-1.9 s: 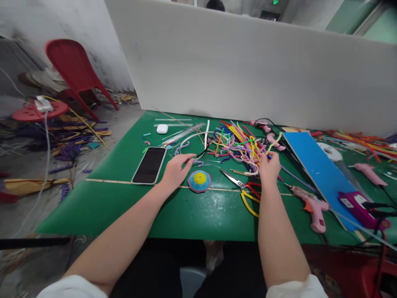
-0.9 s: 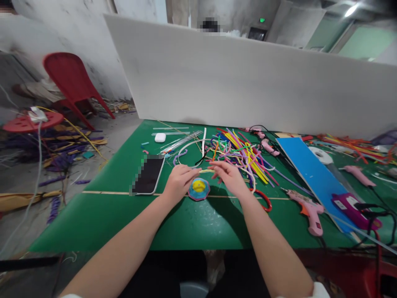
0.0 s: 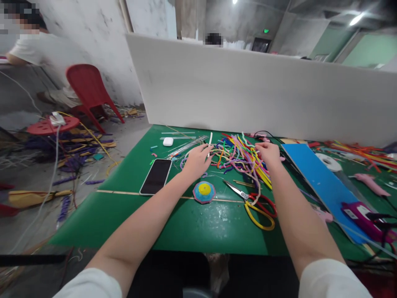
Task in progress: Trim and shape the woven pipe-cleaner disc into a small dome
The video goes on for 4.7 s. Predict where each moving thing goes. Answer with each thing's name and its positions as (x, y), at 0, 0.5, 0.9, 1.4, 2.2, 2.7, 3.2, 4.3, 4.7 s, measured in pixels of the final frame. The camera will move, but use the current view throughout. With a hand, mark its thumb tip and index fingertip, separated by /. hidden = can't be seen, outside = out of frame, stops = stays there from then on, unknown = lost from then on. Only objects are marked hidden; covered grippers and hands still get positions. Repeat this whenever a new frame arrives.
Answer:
small mint-green pipe-cleaner piece: hidden hidden (202, 184) (204, 186) (228, 174) (231, 177) (227, 179) (227, 177) (227, 175)
left hand: (211, 156)/(214, 146) (212, 172)/(218, 165) (198, 187)/(197, 187) (200, 189)/(199, 189) (225, 178)/(226, 180) (232, 181)/(232, 184) (226, 180)/(226, 182) (227, 179)/(227, 178) (225, 176)/(225, 177)
right hand: (257, 146)/(255, 145) (222, 168)/(220, 165) (207, 185)/(205, 184) (210, 188)/(206, 185) (232, 175)/(229, 170) (235, 177)/(231, 172) (230, 179)/(229, 181) (229, 179)/(227, 179) (230, 176)/(229, 178)

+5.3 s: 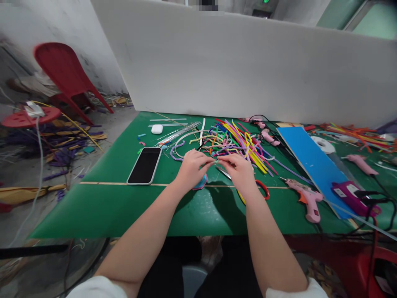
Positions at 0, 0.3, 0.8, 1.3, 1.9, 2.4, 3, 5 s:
small mint-green pipe-cleaner piece: (216, 161) (215, 162) (217, 159) (214, 164) (216, 161) (214, 160) (214, 160) (276, 180)
left hand: (214, 163)/(215, 162) (213, 163)/(214, 163) (217, 162)/(217, 163) (215, 166)/(214, 167) (215, 163)/(216, 163) (213, 162)/(213, 163) (215, 162)/(215, 164) (192, 159)/(194, 157)
right hand: (221, 161)/(217, 159) (218, 163)/(215, 165) (217, 157)/(217, 159) (217, 163)/(215, 163) (216, 160)/(218, 162) (216, 159)/(215, 159) (215, 159)/(216, 161) (275, 186)/(276, 177)

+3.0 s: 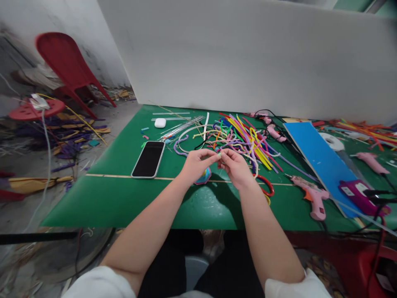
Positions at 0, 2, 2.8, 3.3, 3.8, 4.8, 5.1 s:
small mint-green pipe-cleaner piece: (219, 155) (282, 177) (201, 153) (195, 167) (195, 167) (196, 170) (197, 169)
left hand: (219, 157)/(219, 159) (196, 153)/(198, 152) (188, 146)/(190, 146) (189, 147)/(191, 146) (189, 147)/(191, 146) (190, 148)/(192, 147) (192, 150)/(194, 150)
right hand: (220, 154)/(221, 156) (281, 183)/(282, 174) (205, 154)/(203, 154) (199, 168)/(198, 168) (202, 167)/(196, 167) (200, 170)/(198, 166) (201, 169)/(201, 169)

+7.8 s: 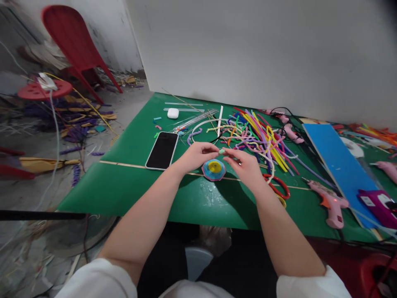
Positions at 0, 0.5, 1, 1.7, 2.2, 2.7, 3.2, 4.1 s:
left hand: (220, 155)/(220, 154) (223, 160)/(222, 161) (223, 158)/(223, 161) (223, 158)/(224, 162) (222, 160)/(223, 163) (225, 157)/(225, 159) (227, 158)/(227, 162) (220, 157)/(219, 160)
right hand: (226, 158)/(221, 150) (226, 159)/(226, 161) (226, 154)/(225, 156) (226, 154)/(225, 157) (226, 156)/(225, 158) (226, 152)/(225, 154) (227, 152)/(226, 152) (220, 159)/(217, 156)

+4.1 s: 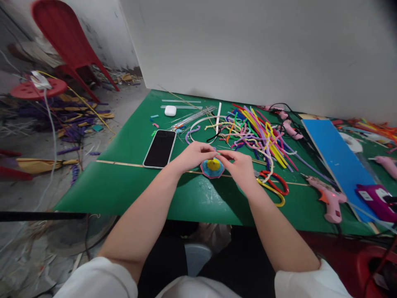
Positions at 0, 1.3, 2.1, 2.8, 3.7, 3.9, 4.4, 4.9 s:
small mint-green pipe-cleaner piece: (217, 153) (218, 151) (221, 153) (213, 159) (229, 159) (229, 159) (229, 159) hidden
longer mint-green pipe cleaner: hidden hidden hidden hidden (226, 139) (228, 139) (230, 156) (238, 159)
scissors with red and yellow handles: (265, 181) (265, 181) (265, 181) (265, 181) (265, 181) (265, 181) (264, 181) (269, 188)
left hand: (218, 154)/(218, 157) (219, 154)/(220, 155) (220, 153)/(220, 158) (210, 160)/(209, 162) (218, 145)/(217, 140) (229, 148)/(227, 144) (232, 167)/(229, 163) (234, 171)/(229, 166)
right hand: (218, 156)/(216, 153) (221, 154)/(216, 151) (222, 152)/(222, 155) (216, 160)/(216, 162) (228, 148)/(227, 148) (232, 147)/(229, 145) (275, 194)/(273, 181) (277, 199)/(275, 196)

